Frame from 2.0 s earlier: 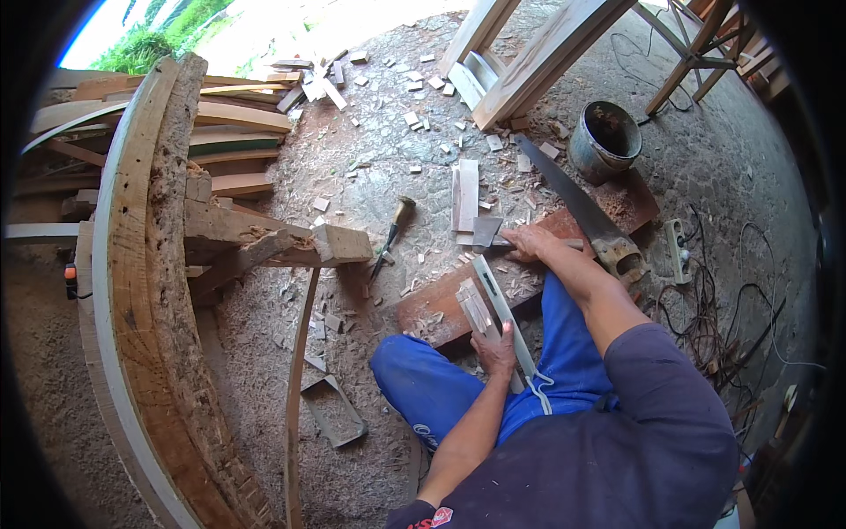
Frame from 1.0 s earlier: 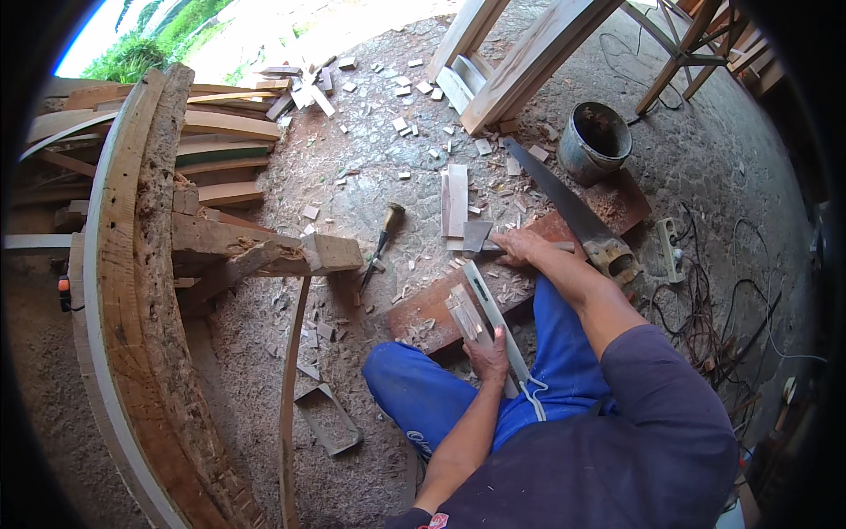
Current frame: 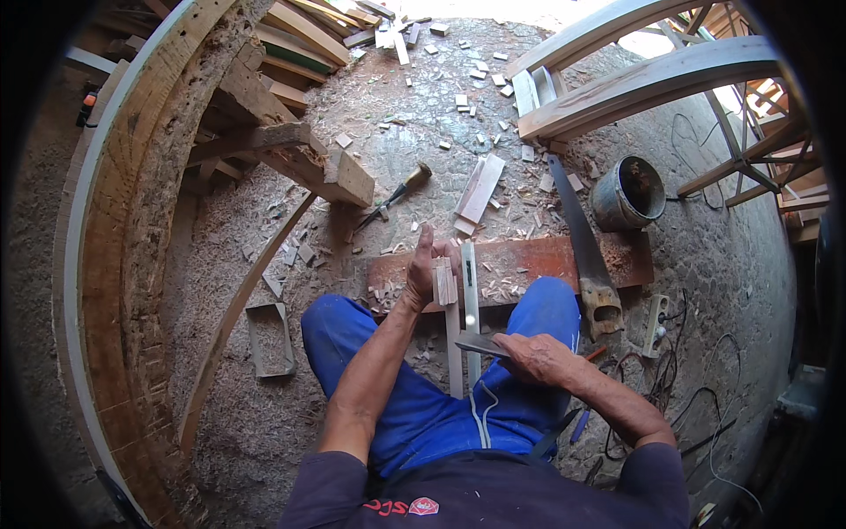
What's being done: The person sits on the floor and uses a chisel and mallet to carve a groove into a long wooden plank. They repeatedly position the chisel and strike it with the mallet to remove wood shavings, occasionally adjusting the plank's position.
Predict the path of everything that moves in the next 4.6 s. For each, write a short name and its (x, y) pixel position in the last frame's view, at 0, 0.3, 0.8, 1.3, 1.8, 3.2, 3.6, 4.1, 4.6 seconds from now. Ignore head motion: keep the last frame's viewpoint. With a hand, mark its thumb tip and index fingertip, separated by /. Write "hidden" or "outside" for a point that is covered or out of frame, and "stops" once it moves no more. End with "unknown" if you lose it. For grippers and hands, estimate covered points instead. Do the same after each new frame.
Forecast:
hatchet with wooden handle: (516, 354) (495, 329) (484, 336) (487, 328) (480, 306) (482, 312) (475, 331) (490, 307) (491, 310)
left hand: (422, 226)/(451, 270) (413, 228)/(441, 276) (415, 228)/(439, 276) (419, 226)/(437, 275) (412, 217)/(427, 263) (428, 222)/(437, 264) (419, 236)/(422, 278) (458, 273)/(453, 264) (436, 291)/(453, 294)
right hand: (506, 363)/(502, 346) (491, 337)/(489, 326) (469, 343)/(473, 331) (479, 334)/(484, 325) (473, 313)/(474, 307) (477, 322)/(480, 311) (463, 335)/(470, 318) (475, 315)/(479, 308) (478, 313)/(479, 307)

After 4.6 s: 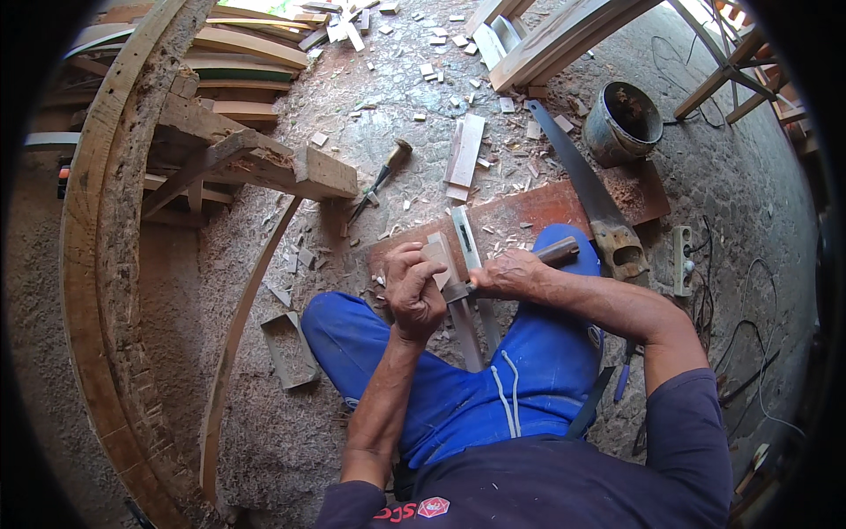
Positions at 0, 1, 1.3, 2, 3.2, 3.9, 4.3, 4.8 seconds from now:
hatchet with wooden handle: (500, 275) (506, 285) (528, 237) (516, 259) (504, 277) (522, 236) (524, 236) (528, 245)
short wooden block with tenons: (439, 262) (269, 295) (352, 251) (401, 265) (376, 301) stops
purple-handled chisel: (624, 373) (624, 373) (624, 373) (624, 373) (495, 245) (409, 253) (419, 234) (420, 222)
left hand: (424, 266)/(442, 265) (272, 218)/(285, 204) (307, 245)/(308, 232) (365, 265)/(356, 257) (486, 256)/(482, 229) (401, 236)/(404, 250) (418, 223)/(420, 246) (422, 214)/(424, 232)
right hand: (485, 281)/(485, 275) (492, 298)/(501, 281) (505, 242)/(518, 220) (529, 252)/(532, 235) (530, 258)/(519, 242) (512, 242)/(512, 229) (513, 232)/(510, 221) (507, 253)/(510, 229)

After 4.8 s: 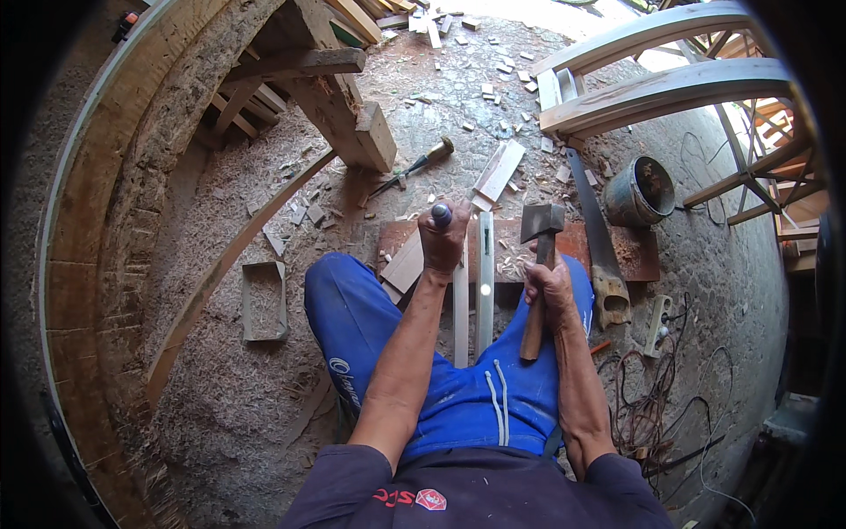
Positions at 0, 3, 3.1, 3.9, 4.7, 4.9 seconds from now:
hatchet with wooden handle: (543, 264) (523, 253) (518, 246) (496, 212) (531, 250) (552, 245)
purple-handled chisel: (443, 218) (443, 217) (444, 217) (457, 223) (436, 242) (450, 176)
left hand: (463, 204)/(458, 221) (468, 206)/(463, 223) (469, 208)/(464, 223) (481, 215)/(477, 213) (457, 221)/(450, 243) (447, 182)/(438, 178)
right hand: (525, 264)/(530, 246) (516, 272)/(517, 237) (517, 269)/(517, 235) (519, 224)/(509, 204) (517, 255)/(526, 240) (536, 253)/(548, 241)

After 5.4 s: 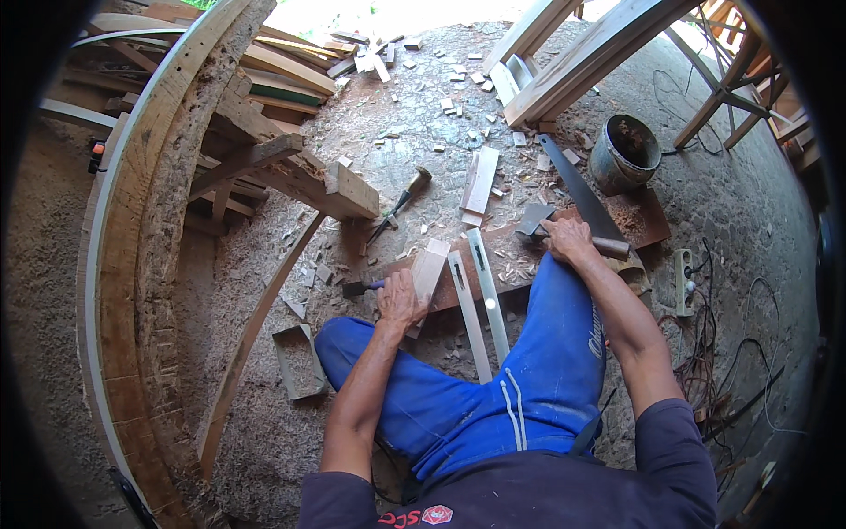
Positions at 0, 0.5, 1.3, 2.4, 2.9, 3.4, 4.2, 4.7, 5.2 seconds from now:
hatchet with wooden handle: (564, 235) (559, 242) (560, 241) (560, 241) (557, 237) (534, 182) (496, 232) stops
short wooden block with tenons: (426, 278) (417, 265) (426, 227) (452, 249) (455, 242) (465, 225) hidden hidden hidden
left hand: (421, 301)/(404, 276) (418, 298)/(391, 257) (426, 236)/(422, 216) (455, 258)/(448, 244) (471, 253)/(452, 238) (477, 236)/(465, 220) (497, 237)/(483, 215) (496, 241)/(484, 221) (496, 245)/(483, 219)
right hand: (545, 242)/(550, 232) (534, 246)/(539, 244) (504, 242)/(501, 235) (519, 232)/(519, 221) (537, 242)/(544, 232) (521, 217)/(523, 175) (520, 241)/(504, 218) (523, 249)/(510, 226) (522, 247)/(510, 229)

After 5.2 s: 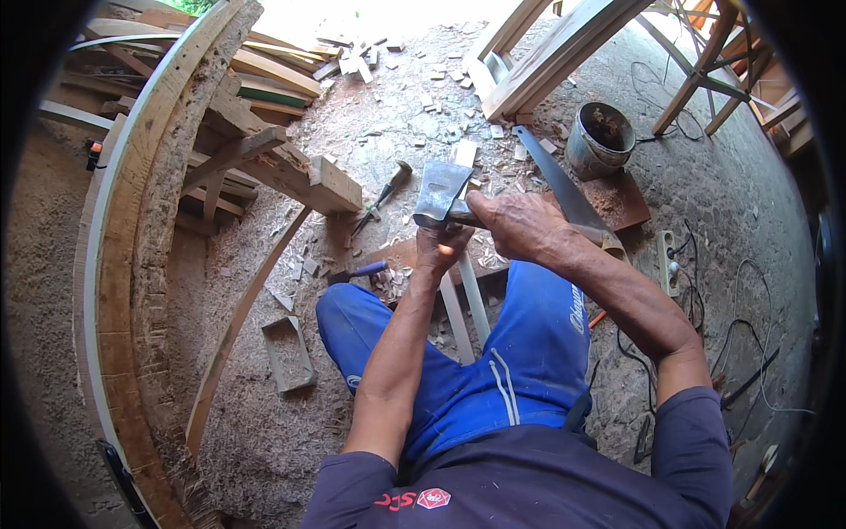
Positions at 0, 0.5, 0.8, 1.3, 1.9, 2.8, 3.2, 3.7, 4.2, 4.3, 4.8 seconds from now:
hatchet with wooden handle: (471, 213) (478, 213) (469, 199) (479, 210) (501, 192) (522, 192) stops
short wooden block with tenons: hidden hidden (449, 224) (453, 222) (458, 219) (459, 244) (458, 250) (456, 256) (456, 228) stops
long mortised plank, pale greenish wood: (473, 291) (473, 291) (473, 291) (473, 291) (473, 291) (477, 309) (478, 314) (478, 316) (473, 292) stops
left hand: (479, 229)/(467, 205) (478, 230)/(462, 207) (475, 231)/(458, 206) (468, 238)/(456, 217) (479, 274)/(423, 256) (488, 309)/(440, 294) (486, 313)/(446, 303) (483, 315)/(458, 312) (490, 297)/(437, 280) (489, 293)/(435, 277) (484, 285)/(432, 272)
right hand: (500, 225)/(488, 208) (498, 225)/(488, 208) (491, 222)/(489, 201) (493, 224)/(486, 204) (506, 211)/(503, 190) (490, 227)/(496, 228) (488, 230)/(497, 233) (485, 230)/(496, 234) (493, 228)/(501, 230) (491, 225)/(499, 227) (485, 266)/(486, 250)

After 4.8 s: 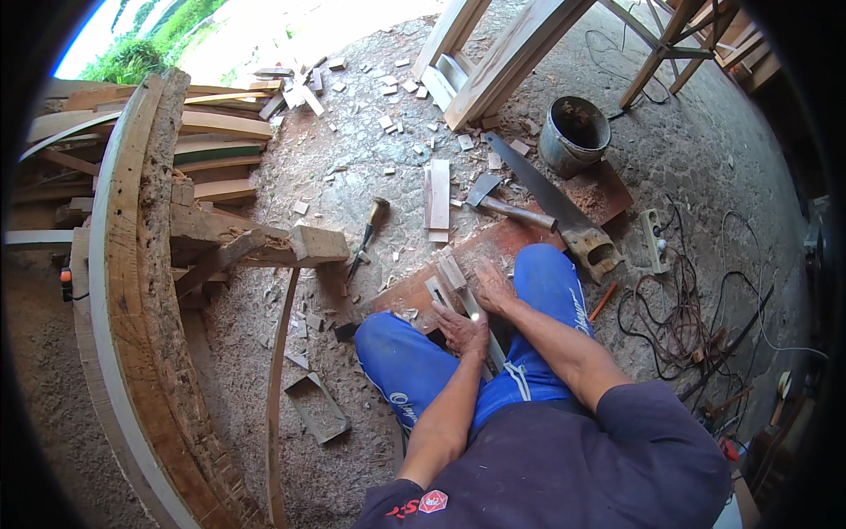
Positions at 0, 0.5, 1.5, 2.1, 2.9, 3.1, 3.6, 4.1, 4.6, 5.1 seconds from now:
short wooden block with tenons: (452, 274) (452, 274) (452, 274) (452, 274) (452, 274) (452, 274) (450, 266) (447, 263) (445, 253) (445, 253)
long mortised plank, pinkish wood: (456, 324) (452, 323) (466, 367) (455, 332) (488, 372) (484, 370) (478, 360) stops
long mortised plank, pale greenish wood: (477, 319) (474, 316) (496, 354) (472, 318) (496, 352) (492, 346) stops
hand saw: (555, 202) (555, 202) (555, 202) (555, 202) (555, 202) (555, 202) (555, 202) (555, 202) (555, 202) (540, 194)
left hand: (483, 306)/(430, 304) (484, 309)/(430, 308) (493, 338)/(442, 335) (495, 334)/(443, 343) (519, 373)/(479, 384) (519, 370)/(492, 360) (515, 368)/(493, 368) stops
right hand: (480, 284)/(476, 268) (472, 251)/(472, 242) (471, 262)/(481, 257) (463, 245)/(474, 240) (471, 243)/(476, 237) (462, 232)/(470, 230) (412, 234)/(408, 255) (420, 230)/(414, 253) (529, 247)/(530, 244) (603, 273)/(572, 255)

